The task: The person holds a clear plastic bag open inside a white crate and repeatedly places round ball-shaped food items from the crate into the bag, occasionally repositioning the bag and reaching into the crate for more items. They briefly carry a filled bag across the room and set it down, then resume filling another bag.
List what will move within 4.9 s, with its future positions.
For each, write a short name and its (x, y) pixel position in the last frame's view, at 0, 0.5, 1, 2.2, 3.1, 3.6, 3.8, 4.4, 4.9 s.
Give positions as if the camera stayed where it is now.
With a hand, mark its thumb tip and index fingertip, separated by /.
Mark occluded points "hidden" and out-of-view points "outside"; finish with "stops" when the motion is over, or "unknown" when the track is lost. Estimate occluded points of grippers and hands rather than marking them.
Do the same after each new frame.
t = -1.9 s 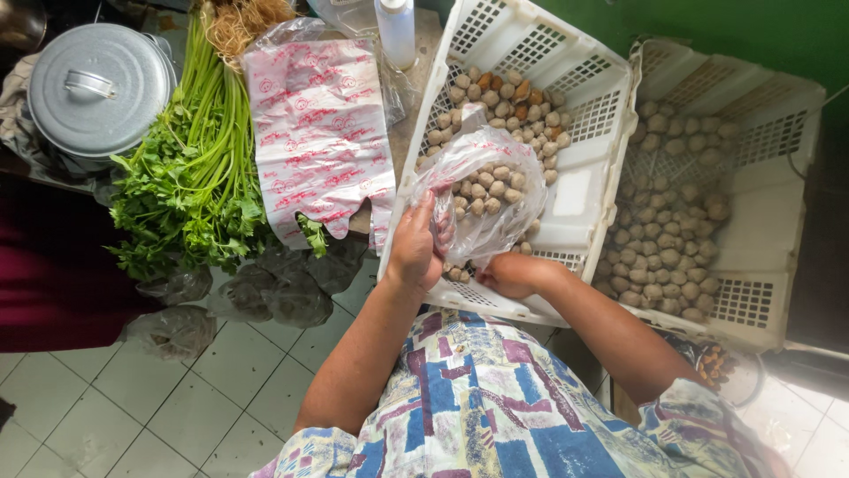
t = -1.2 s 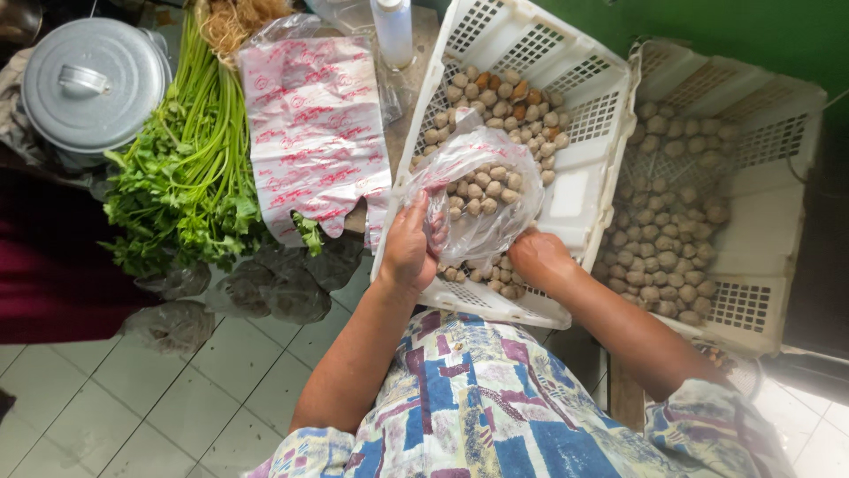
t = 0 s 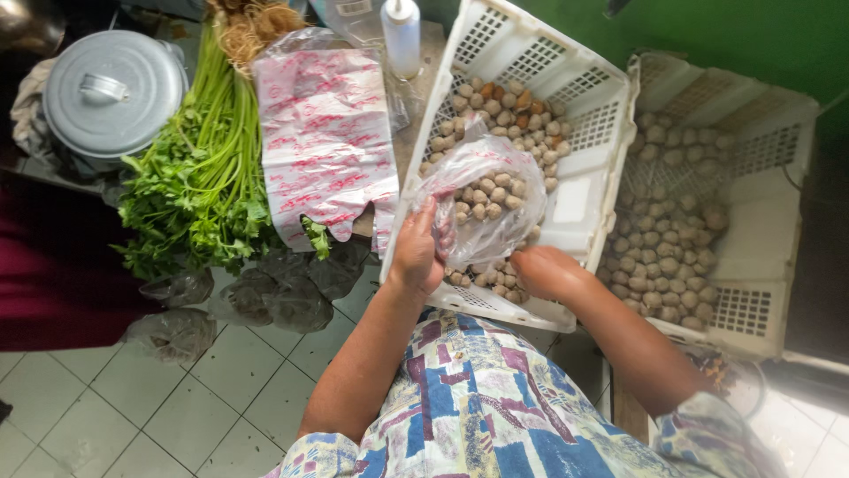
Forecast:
left hand: (432, 197)/(442, 198) (430, 197)/(441, 199) (430, 197)/(442, 196) (434, 185)/(446, 187) (427, 194)/(438, 197) (429, 210)/(441, 204) stops
right hand: (525, 271)/(525, 270) (529, 248)/(519, 239) (529, 285)/(521, 276) (522, 186)/(528, 167) (534, 233)/(545, 225) (506, 274)/(497, 265) (511, 286)/(502, 271) (493, 283)/(473, 267) (493, 282)/(482, 266)

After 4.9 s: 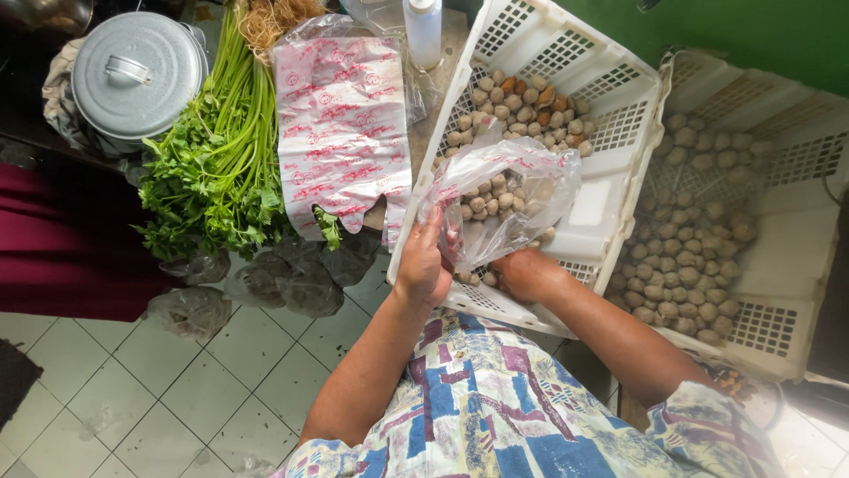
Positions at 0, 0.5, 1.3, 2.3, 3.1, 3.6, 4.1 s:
right hand: (503, 282)/(493, 265) (504, 285)/(500, 261) (484, 283)/(486, 284) (532, 307)/(532, 300) (496, 266)/(488, 260) (535, 247)/(527, 240) (491, 271)/(491, 261)

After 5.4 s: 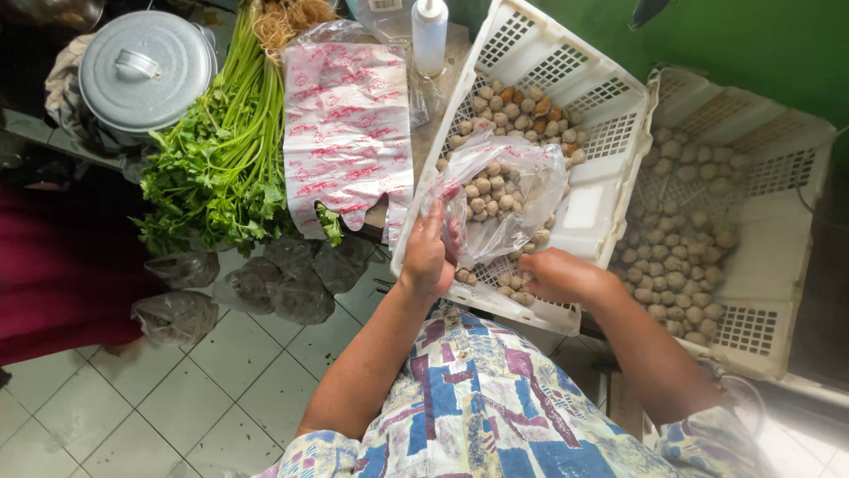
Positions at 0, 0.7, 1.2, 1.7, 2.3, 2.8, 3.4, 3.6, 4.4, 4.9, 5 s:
left hand: (439, 201)/(457, 189) (432, 202)/(444, 190) (431, 203)/(440, 187) (432, 205)/(441, 190) (435, 205)/(444, 195) (437, 203)/(452, 190) (437, 203)/(450, 193) (435, 202)/(452, 191) (432, 202)/(440, 190) stops
right hand: (529, 286)/(520, 275) (535, 294)/(530, 289) (515, 248)/(520, 246) (506, 288)/(496, 286) (519, 230)/(520, 220) (519, 298)/(513, 287) (532, 262)/(522, 252) (526, 278)/(526, 279) (528, 253)/(520, 244) (524, 292)/(522, 289) (527, 290)/(525, 288)

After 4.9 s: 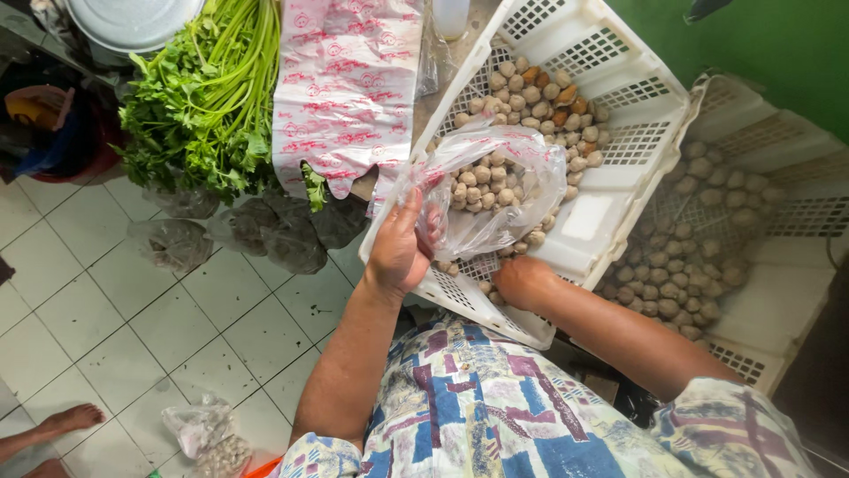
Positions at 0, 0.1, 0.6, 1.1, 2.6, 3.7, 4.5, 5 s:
left hand: (415, 190)/(429, 177) (416, 189)/(432, 180) (428, 192)/(447, 186) (431, 190)/(447, 204) (417, 186)/(429, 173) (420, 188)/(437, 176) stops
right hand: (508, 290)/(508, 286) (510, 290)/(509, 287) (463, 280)/(460, 266) (465, 288)/(463, 285) (496, 293)/(486, 271) (494, 283)/(494, 281) (507, 292)/(502, 285) (517, 221)/(520, 193)

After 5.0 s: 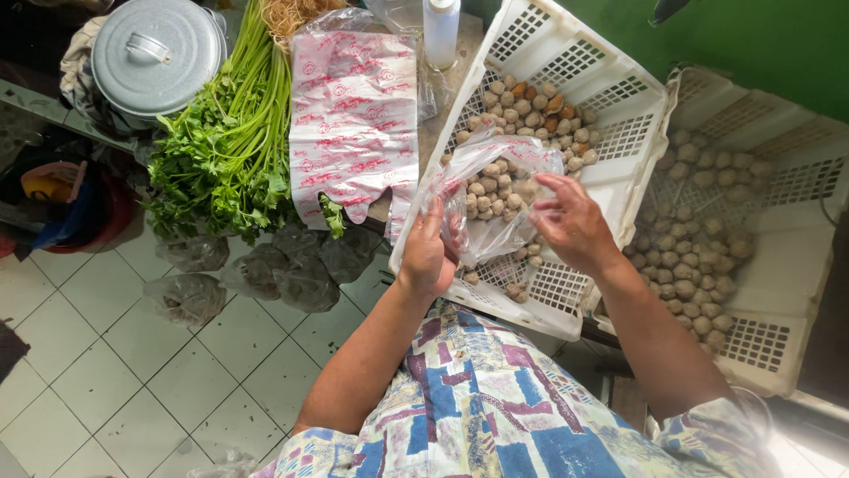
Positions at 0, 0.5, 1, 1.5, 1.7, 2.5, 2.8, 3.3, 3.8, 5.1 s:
right hand: (531, 219)/(529, 193) (474, 285)/(477, 279) (514, 280)/(510, 268) (532, 283)/(526, 280) (529, 292)/(522, 284) (531, 275)/(533, 271) (525, 290)/(528, 284) (519, 235)/(522, 224) (470, 287)/(474, 286) (531, 272)/(519, 262)

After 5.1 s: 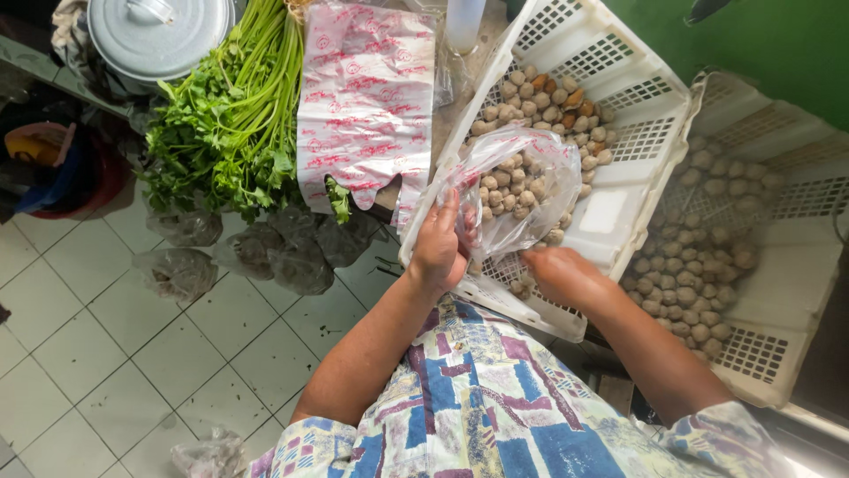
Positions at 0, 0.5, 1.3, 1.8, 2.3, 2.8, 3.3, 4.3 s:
clear plastic bag with red print: (517, 189) (519, 188) (516, 187) (521, 185) (520, 188) (520, 189) (570, 150) (651, 104)
left hand: (453, 191)/(466, 183) (448, 190)/(468, 177) (448, 191)/(463, 181) (481, 199)/(485, 188) (470, 205)/(474, 188) (476, 198)/(482, 185) (506, 111)/(516, 107) outside/(668, 3)
right hand: (536, 270)/(525, 259) (543, 265)/(539, 254) (551, 218)/(544, 202) (516, 253)/(514, 251) (529, 273)/(527, 268) (523, 198)/(520, 169) (611, 175)/(662, 117) (511, 192)/(531, 158)

